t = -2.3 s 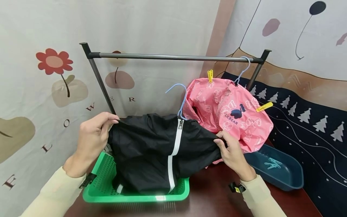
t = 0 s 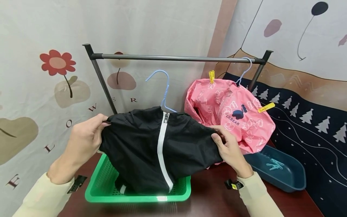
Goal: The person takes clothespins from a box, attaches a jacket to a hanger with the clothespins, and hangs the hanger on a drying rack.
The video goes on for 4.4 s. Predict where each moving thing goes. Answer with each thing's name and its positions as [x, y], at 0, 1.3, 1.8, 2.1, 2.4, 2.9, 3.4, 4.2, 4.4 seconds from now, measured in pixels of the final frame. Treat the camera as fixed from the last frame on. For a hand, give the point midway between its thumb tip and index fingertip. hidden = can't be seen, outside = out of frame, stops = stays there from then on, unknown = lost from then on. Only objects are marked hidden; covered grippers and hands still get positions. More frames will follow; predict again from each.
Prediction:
black jacket with white zipper: [159, 148] [160, 151] [160, 152] [156, 150] [151, 150] [148, 150] [148, 151] stops
light blue hanger: [164, 103] [173, 107] [168, 105] [159, 103] [151, 104] [146, 104] [145, 105] [148, 108] [148, 108]
left hand: [105, 124] [115, 129] [113, 129] [105, 127] [98, 130] [93, 133] [94, 134] stops
right hand: [205, 134] [208, 136] [208, 137] [213, 136] [228, 139] [279, 137] [269, 161] [268, 170] [268, 170]

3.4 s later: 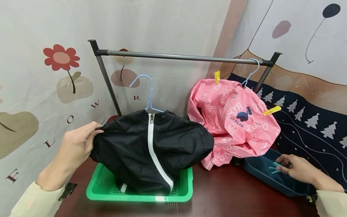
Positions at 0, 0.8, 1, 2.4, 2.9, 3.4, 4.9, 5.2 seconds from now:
light blue hanger: [150, 104] [152, 107] [152, 107] [153, 108] [154, 108] [155, 108] [158, 110] [159, 110]
turquoise clothespin: [275, 169] [275, 171] [276, 172] [287, 158] [297, 153] [291, 153] [211, 138] [200, 133]
left hand: [97, 132] [99, 134] [99, 134] [100, 135] [101, 135] [102, 136] [105, 136] [107, 135]
right hand: [272, 165] [271, 173] [271, 173] [281, 159] [289, 152] [282, 147] [207, 138] [196, 132]

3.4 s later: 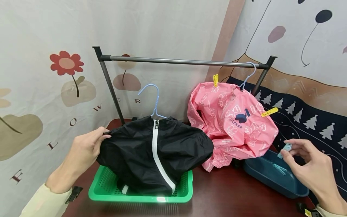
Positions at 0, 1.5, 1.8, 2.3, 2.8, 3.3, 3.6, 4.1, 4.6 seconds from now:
light blue hanger: [156, 110] [158, 111] [159, 111] [162, 112] [162, 111] [164, 112] stops
turquoise clothespin: [285, 151] [207, 135] [196, 131] [184, 125] [169, 121] [150, 120] [140, 119] [135, 127] [132, 125]
left hand: [104, 137] [107, 137] [109, 136] [111, 135] [112, 135] [114, 135] stops
right hand: [280, 147] [206, 138] [195, 133] [181, 126] [167, 120] unknown

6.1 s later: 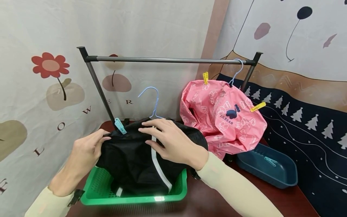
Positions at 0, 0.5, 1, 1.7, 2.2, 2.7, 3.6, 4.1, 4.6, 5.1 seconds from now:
light blue hanger: [155, 112] [154, 112] [152, 112] [150, 112] [150, 112] stops
turquoise clothespin: [120, 126] [119, 126] [117, 127] [115, 127] stops
left hand: [104, 137] [104, 138] [102, 138] [100, 137] [100, 138] stops
right hand: [138, 137] [158, 143] [179, 144] [216, 141] [243, 136] [270, 129] [261, 148] [260, 157] [262, 162] [264, 164]

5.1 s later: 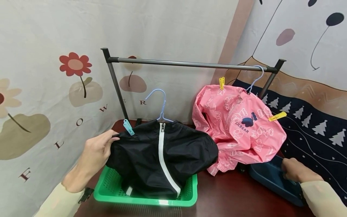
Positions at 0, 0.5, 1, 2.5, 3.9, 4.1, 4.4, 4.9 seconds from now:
turquoise clothespin: [286, 177] [287, 178] hidden hidden [291, 165] [291, 164] [287, 162] [284, 159]
right hand: [280, 176] [280, 177] [282, 176] [284, 177] [288, 161] [287, 161] [283, 161] [281, 159]

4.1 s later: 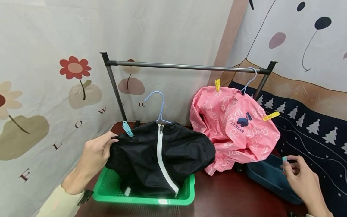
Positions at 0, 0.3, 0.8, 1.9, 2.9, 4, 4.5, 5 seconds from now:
turquoise clothespin: [285, 162] [280, 160] [277, 157] [245, 150] [215, 139] [198, 129] [196, 129] [193, 130]
right hand: [282, 159] [277, 159] [276, 157] [244, 152] [214, 140] [196, 128] [194, 128] [191, 128]

